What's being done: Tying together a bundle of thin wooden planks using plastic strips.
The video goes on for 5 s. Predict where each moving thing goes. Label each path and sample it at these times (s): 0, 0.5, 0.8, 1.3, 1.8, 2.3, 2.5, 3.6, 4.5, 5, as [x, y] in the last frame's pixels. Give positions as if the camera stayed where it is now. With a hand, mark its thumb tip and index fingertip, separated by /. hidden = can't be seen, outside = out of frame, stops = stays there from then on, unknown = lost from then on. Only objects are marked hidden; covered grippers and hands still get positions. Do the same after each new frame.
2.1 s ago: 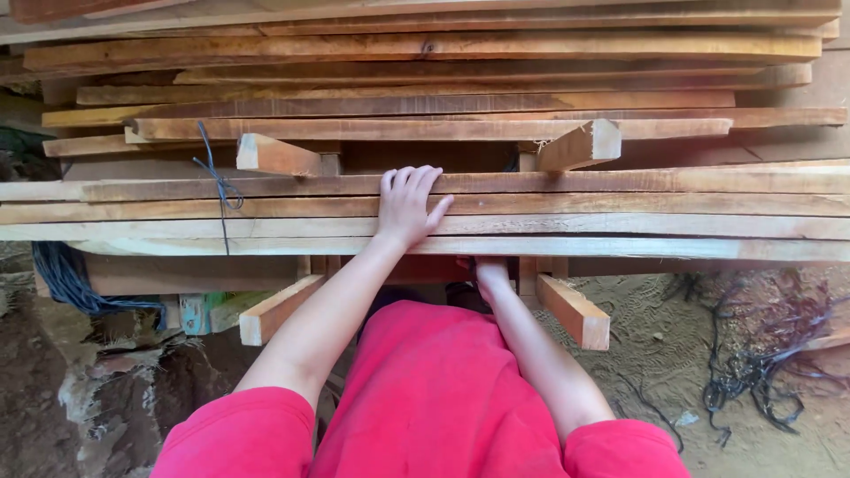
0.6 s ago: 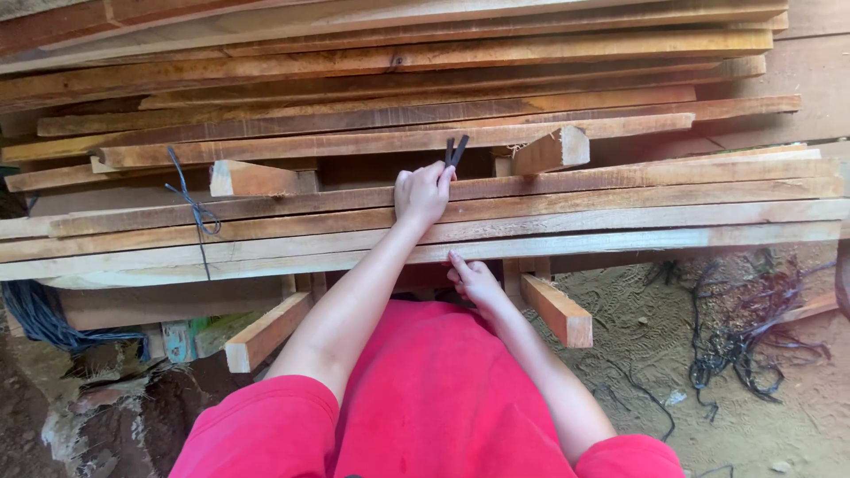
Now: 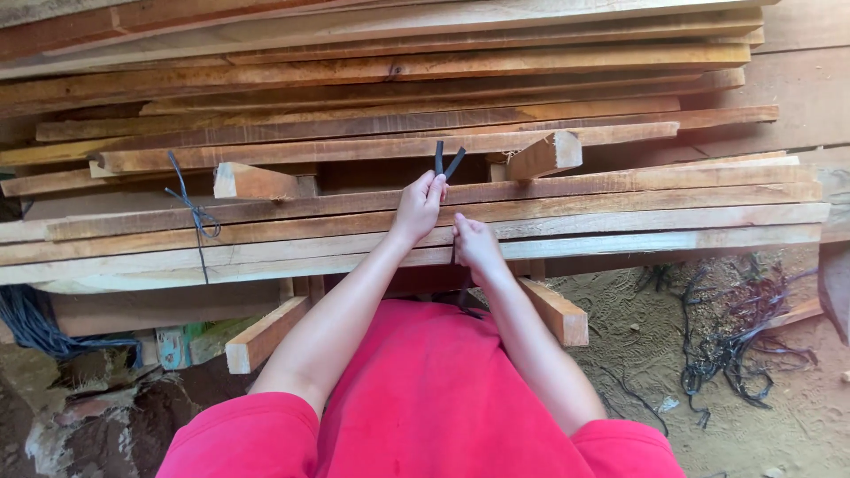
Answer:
dark plastic strip: [444, 173] [458, 194] [450, 188] [444, 189] [441, 176] [443, 176] [442, 169] [448, 183] [448, 185] [446, 193]
left hand: [441, 178]/[443, 200] [447, 181]/[447, 201] [444, 178]/[447, 198] [434, 163]/[441, 184] [428, 154]/[436, 174] [436, 170]/[439, 186] [446, 170]/[445, 187] [443, 188]/[447, 185] stops
right hand: [460, 214]/[455, 234] [462, 175]/[457, 194] [489, 158]/[462, 169] [476, 213]/[442, 213] [447, 211]/[442, 210] [441, 186]/[439, 184] [438, 190]/[439, 196] [452, 179]/[448, 187] [449, 194]/[445, 189] [448, 205]/[443, 205]

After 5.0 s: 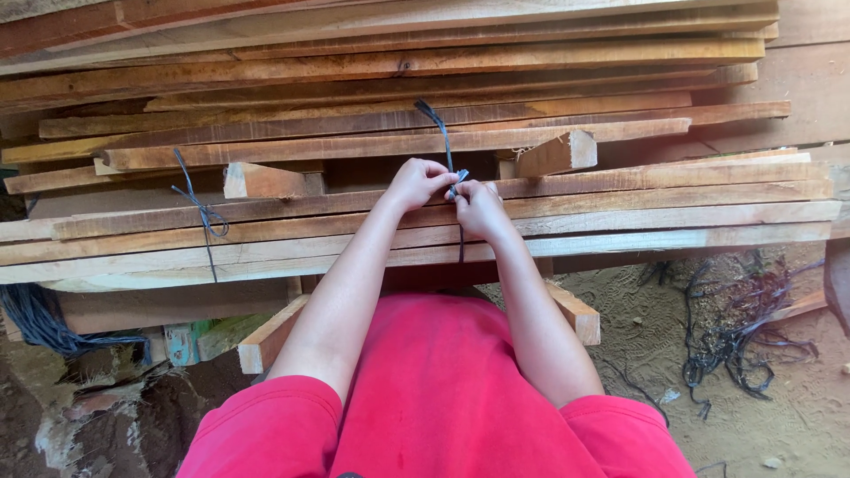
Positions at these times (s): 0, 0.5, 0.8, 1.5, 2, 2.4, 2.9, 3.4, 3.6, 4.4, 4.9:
left hand: [457, 179]/[454, 181] [458, 175]/[455, 179] [456, 175]/[452, 181] [447, 157]/[447, 163] [445, 159]/[449, 175] [450, 186]/[449, 182] [450, 164]/[450, 171] [454, 178]/[458, 180] [454, 175]/[454, 184] [456, 185]/[452, 183] [448, 170]/[443, 173]
right hand: [458, 201]/[452, 200] [456, 200]/[451, 194] [452, 197]/[451, 187] [442, 203]/[446, 212] [440, 206]/[444, 209] [457, 171]/[450, 191] [445, 204]/[446, 209] [442, 206]/[446, 212] [444, 205]/[446, 212] [466, 161]/[455, 178] [462, 158]/[455, 179]

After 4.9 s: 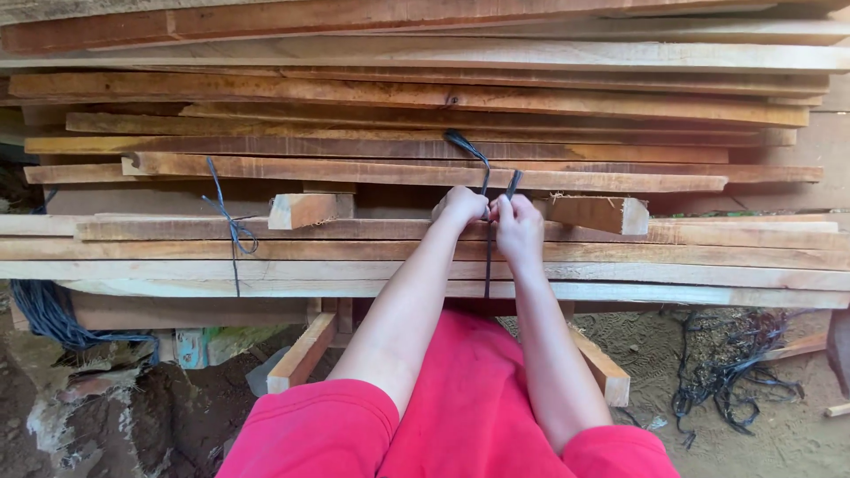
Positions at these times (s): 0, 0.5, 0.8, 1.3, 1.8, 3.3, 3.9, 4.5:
left hand: [482, 208]/[474, 207] [486, 198]/[486, 207] [487, 200]/[489, 207] [491, 216]/[489, 219] [488, 215]/[487, 214] [467, 210]/[471, 211] [479, 217]/[482, 211] [480, 209]/[481, 205]
right hand: [500, 200]/[490, 220] [485, 250]/[483, 249] [483, 249]/[483, 250] [482, 247]/[484, 249] [489, 238]/[485, 248] [487, 205]/[484, 215] [486, 204]/[484, 215] [486, 216]/[482, 206]

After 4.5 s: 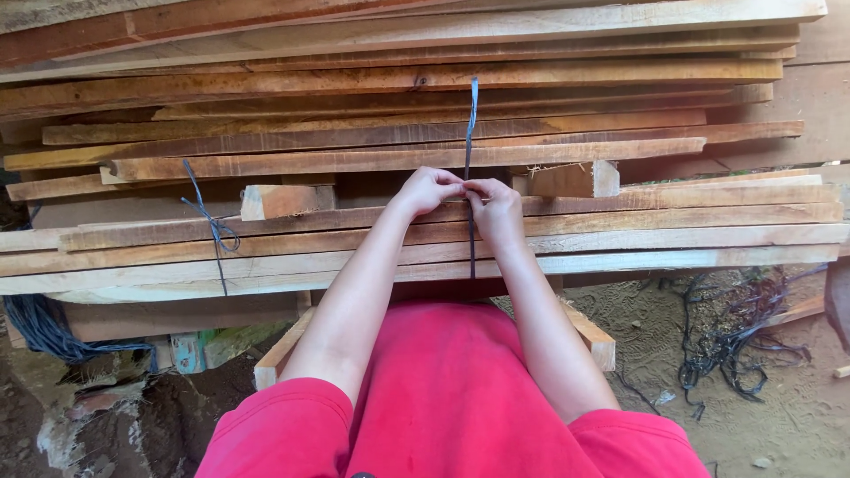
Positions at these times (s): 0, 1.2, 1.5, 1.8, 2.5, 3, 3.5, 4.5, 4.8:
left hand: [464, 191]/[465, 187] [468, 191]/[468, 189] [468, 203]/[470, 184] [474, 194]/[474, 182] [473, 169]/[470, 181] [466, 167]/[467, 179] [482, 174]/[481, 184] [466, 155]/[473, 173] [469, 152]/[476, 172]
right hand: [469, 195]/[463, 185] [474, 196]/[477, 193] [476, 193]/[478, 186] [477, 189]/[478, 185] [475, 195]/[481, 207] [471, 221]/[475, 230] [479, 198]/[474, 204] [476, 210]/[469, 217] [477, 211]/[474, 213]

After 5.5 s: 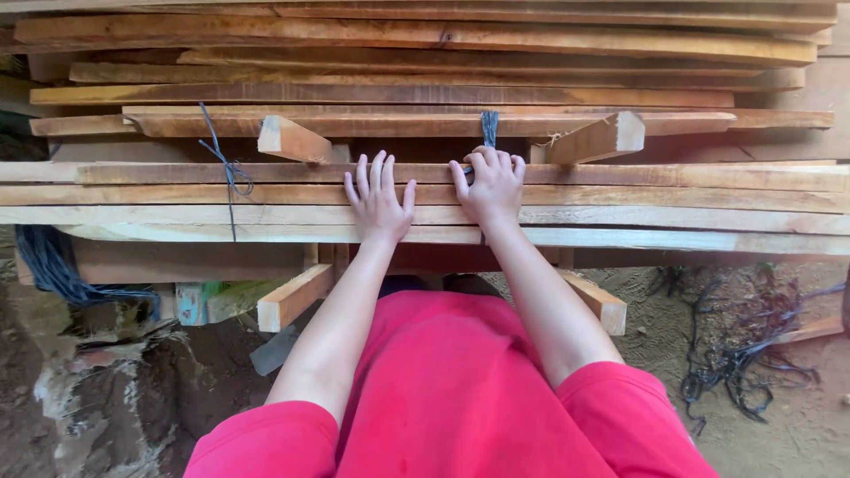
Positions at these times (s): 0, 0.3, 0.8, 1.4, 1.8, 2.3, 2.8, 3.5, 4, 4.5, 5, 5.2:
bundle of thin wooden planks: [436, 204] [436, 204] [436, 204] [436, 204] [427, 210] [409, 219] [400, 216] [390, 194] [389, 197] [384, 197] stops
dark plastic strip: [486, 146] [486, 146] [486, 146] [486, 146] [486, 146] [480, 207] [486, 216] [482, 202] [475, 200] [485, 181] [417, 155] [413, 154]
left hand: [413, 183]/[392, 158] [416, 185]/[394, 160] [413, 185]/[390, 158] [409, 180]/[395, 153] [406, 180]/[390, 155] [354, 229]/[380, 249] [317, 235]/[371, 234] [314, 215]/[372, 203] [294, 213]/[351, 204] [305, 193]/[356, 189] [319, 189]/[363, 181] [327, 193]/[369, 184]
right hand: [452, 165]/[466, 162] [455, 165]/[469, 165] [444, 165]/[469, 129] [427, 184]/[439, 178] [423, 190]/[436, 180] [423, 228]/[439, 182] [429, 242]/[439, 188] [414, 223]/[425, 169] [404, 226]/[419, 167] [375, 183]/[407, 183] [339, 150]/[389, 169] [342, 144]/[377, 168]

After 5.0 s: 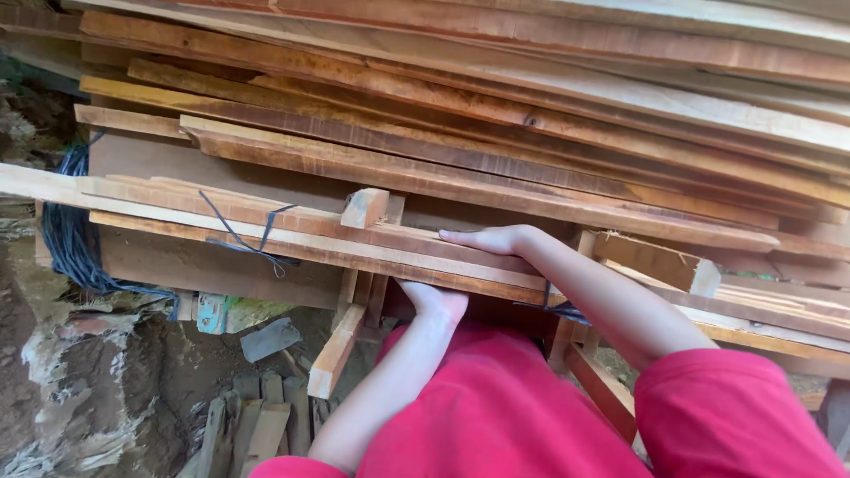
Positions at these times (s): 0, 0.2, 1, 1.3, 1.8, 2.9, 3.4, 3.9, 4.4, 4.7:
bundle of thin wooden planks: [438, 259] [438, 262] [435, 261] [442, 265] [442, 273] [431, 271] [425, 270] [431, 269] [447, 277] [461, 316]
dark plastic strip: [552, 303] [552, 306] [553, 304] [554, 304] [540, 313] [543, 304] [537, 319] [530, 314] [556, 315] [604, 351]
left hand: [397, 260]/[429, 246] [400, 261]/[432, 249] [383, 269]/[413, 250] [432, 282]/[459, 264] [451, 287]/[476, 273] [392, 247]/[399, 226] [390, 248]/[404, 221] [377, 270]/[400, 241] [382, 289]/[417, 250] [362, 330]/[407, 277]
right hand: [436, 239]/[463, 246] [439, 231]/[450, 243] [403, 251]/[422, 244] [499, 237]/[512, 253] [501, 259]/[512, 269] [557, 330]/[564, 273] [498, 281]/[512, 258] [528, 320]/[530, 262] [552, 343]/[559, 289] [598, 398]/[609, 328]

